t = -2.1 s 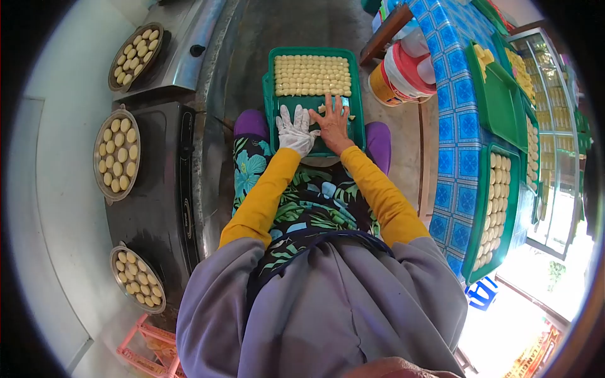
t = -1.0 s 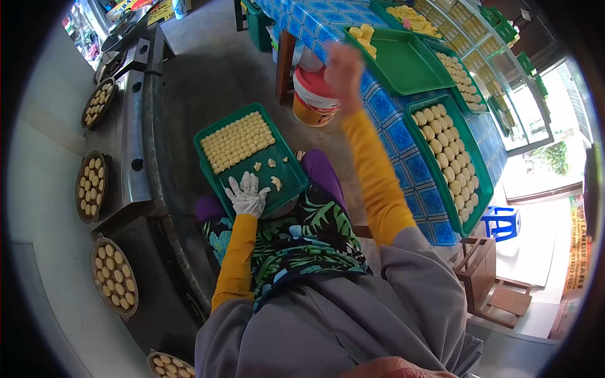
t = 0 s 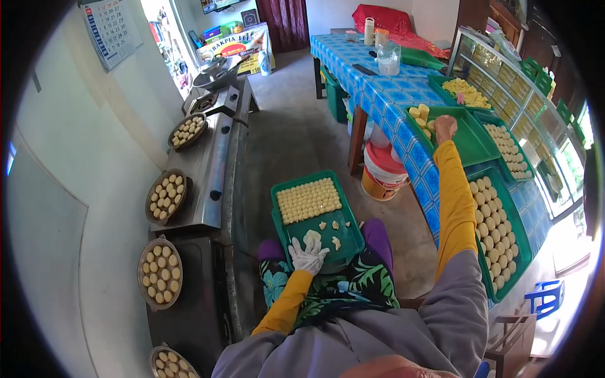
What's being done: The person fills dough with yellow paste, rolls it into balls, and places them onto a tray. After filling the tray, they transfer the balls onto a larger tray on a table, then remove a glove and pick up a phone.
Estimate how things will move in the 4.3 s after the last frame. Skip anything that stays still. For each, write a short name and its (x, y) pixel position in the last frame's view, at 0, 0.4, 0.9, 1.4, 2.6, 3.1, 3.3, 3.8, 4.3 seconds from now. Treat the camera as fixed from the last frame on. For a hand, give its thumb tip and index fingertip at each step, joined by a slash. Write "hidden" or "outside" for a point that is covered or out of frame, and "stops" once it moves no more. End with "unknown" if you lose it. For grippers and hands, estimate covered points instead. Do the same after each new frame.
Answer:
pale dough wrapper / round pastry: (312, 238) (311, 238) (312, 238) (311, 237) (313, 236) (315, 231) (312, 231) (328, 240) (327, 245)
yellow paste filling piece: (432, 125) (385, 137) (327, 227) (315, 235) hidden hidden hidden hidden hidden
left hand: (327, 248)/(317, 236) (313, 238)/(310, 240) (310, 233)/(305, 243) (305, 241)/(298, 238) (309, 235)/(311, 233) (310, 229)/(312, 223) (309, 229)/(307, 227) (320, 235)/(323, 229) (333, 244)/(331, 236)
right hand: (437, 116)/(438, 119) (392, 132)/(395, 122) (330, 224)/(331, 217) (316, 231)/(316, 221) (315, 232)/(314, 229) (322, 226)/(320, 227) (318, 230)/(319, 224) (335, 231)/(331, 228) (334, 238)/(331, 235)

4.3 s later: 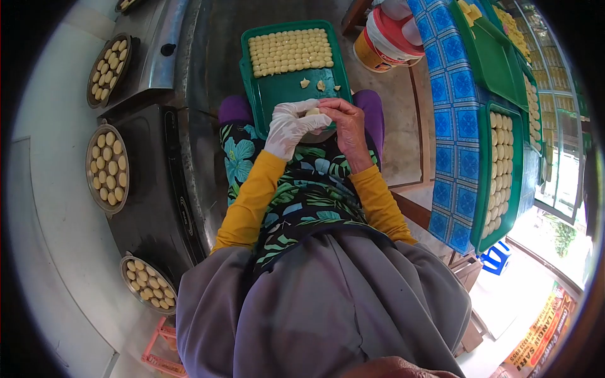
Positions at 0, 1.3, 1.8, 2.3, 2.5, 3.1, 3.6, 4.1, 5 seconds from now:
pale dough wrapper / round pastry: (314, 114) (320, 116) (315, 115) (316, 110) (313, 114) (324, 106) (341, 106) (335, 118) (386, 123)
left hand: (324, 116)/(321, 103) (314, 109)/(319, 104) (307, 105)/(309, 100) (313, 105)/(311, 95) (310, 99)/(313, 90) (306, 93)/(319, 87) (325, 97)/(332, 86) (335, 101)/(336, 95) (383, 109)/(389, 107)
right hand: (325, 106)/(321, 102) (347, 95)/(317, 96) (325, 114)/(324, 100) (332, 106)/(324, 98) (332, 112)/(323, 100) (340, 105)/(352, 82) (334, 111)/(362, 88) (341, 124)/(371, 97) (394, 129)/(390, 122)

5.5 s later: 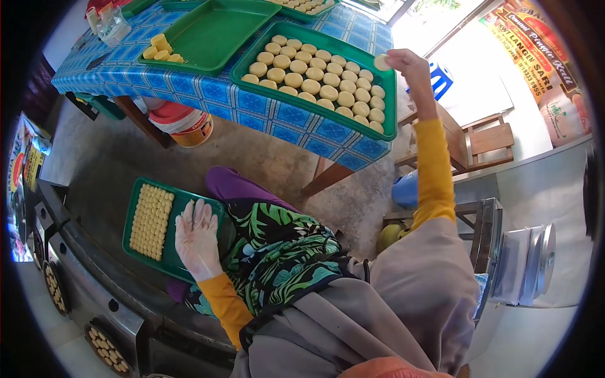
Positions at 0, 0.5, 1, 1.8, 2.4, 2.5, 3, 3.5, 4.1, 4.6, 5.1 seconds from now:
pale dough wrapper / round pastry: (382, 62) (380, 81) hidden hidden hidden hidden hidden hidden hidden hidden hidden
left hand: (177, 217)/(193, 200) (169, 243)/(179, 226) (165, 275)/(167, 262) (194, 256)/(180, 250) (200, 243)/(182, 242) (196, 245)/(179, 241) (201, 255)/(191, 249) (202, 253)/(194, 250) (195, 239)/(177, 239) (197, 238)/(182, 236) (186, 240)/(174, 239)
right hand: (390, 56)/(388, 51) (383, 75)/(380, 72) (366, 61)/(360, 51) (184, 247)/(179, 246) (158, 239)/(142, 249) (155, 240)/(139, 249) (157, 248)/(142, 255) (159, 251)/(146, 259) (189, 234)/(176, 237) (152, 189)/(141, 190) (164, 46)/(180, 47)

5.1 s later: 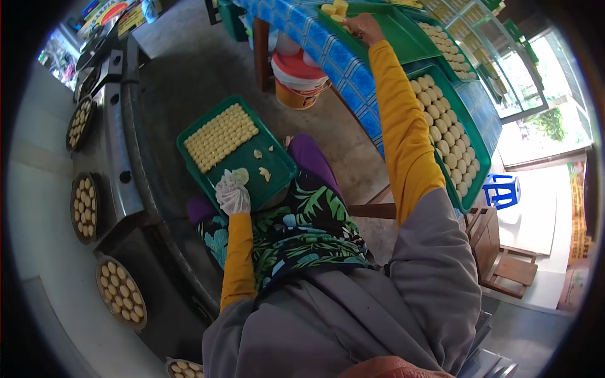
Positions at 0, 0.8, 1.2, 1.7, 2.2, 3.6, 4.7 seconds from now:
yellow paste filling piece: hidden hidden hidden (347, 26) (349, 29) (238, 176) hidden
left hand: (243, 175)/(232, 166) (234, 176)/(230, 176) (236, 172)/(235, 178) (236, 168)/(231, 169) (237, 169)/(229, 171) (228, 174)/(219, 170) (236, 161)/(239, 160)
right hand: (343, 14)/(353, 25) (346, 22)/(353, 25) (347, 24)/(350, 28) (346, 21)/(348, 23) (351, 21)/(351, 20) (238, 173)/(239, 169) (241, 158)/(239, 159)

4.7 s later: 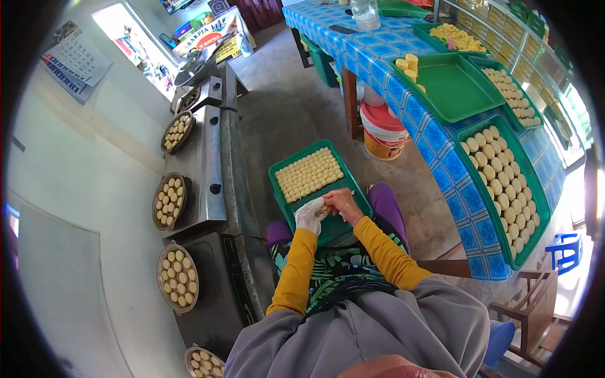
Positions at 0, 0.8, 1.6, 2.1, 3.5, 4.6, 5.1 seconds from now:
pale dough wrapper / round pastry: (322, 210) (329, 213) (333, 210) (337, 216) (343, 215) stops
left hand: (319, 197)/(322, 197) (325, 200)/(326, 198) (329, 200)/(330, 193) (337, 205)/(335, 195) (338, 206)/(340, 203) (333, 206)/(339, 203) (335, 203)/(336, 197)
right hand: (324, 196)/(322, 196) (336, 200)/(336, 200) (341, 198)/(337, 195) (344, 206)/(336, 201) (347, 203)/(343, 201) stops

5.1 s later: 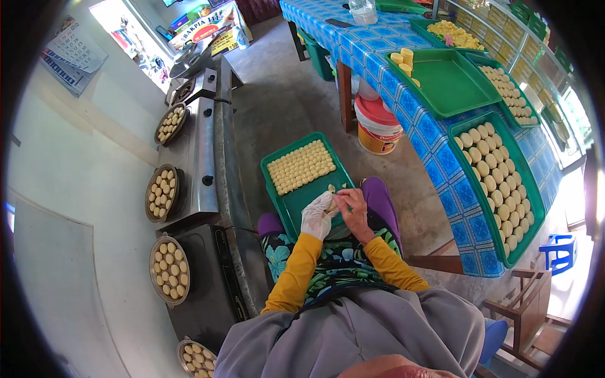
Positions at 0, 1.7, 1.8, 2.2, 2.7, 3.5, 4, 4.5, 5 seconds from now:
pale dough wrapper / round pastry: (332, 204) (332, 195) (332, 195) (338, 200) (343, 195) (343, 198) (354, 198) (437, 178) (486, 87)
left hand: (326, 195)/(327, 190) (327, 192)/(331, 186) (324, 190)/(328, 184) (334, 193)/(339, 191) (335, 188)/(341, 185) (335, 189)/(341, 184) (348, 188)/(361, 192) (384, 143)/(388, 142) (424, 93)/(419, 99)
right hand: (338, 196)/(338, 195) (329, 204)/(333, 175) (331, 203)/(335, 176) (340, 202)/(340, 188) (344, 194)/(342, 179) (346, 207)/(343, 185) (360, 203)/(359, 192) (446, 180)/(441, 170) (484, 82)/(484, 78)

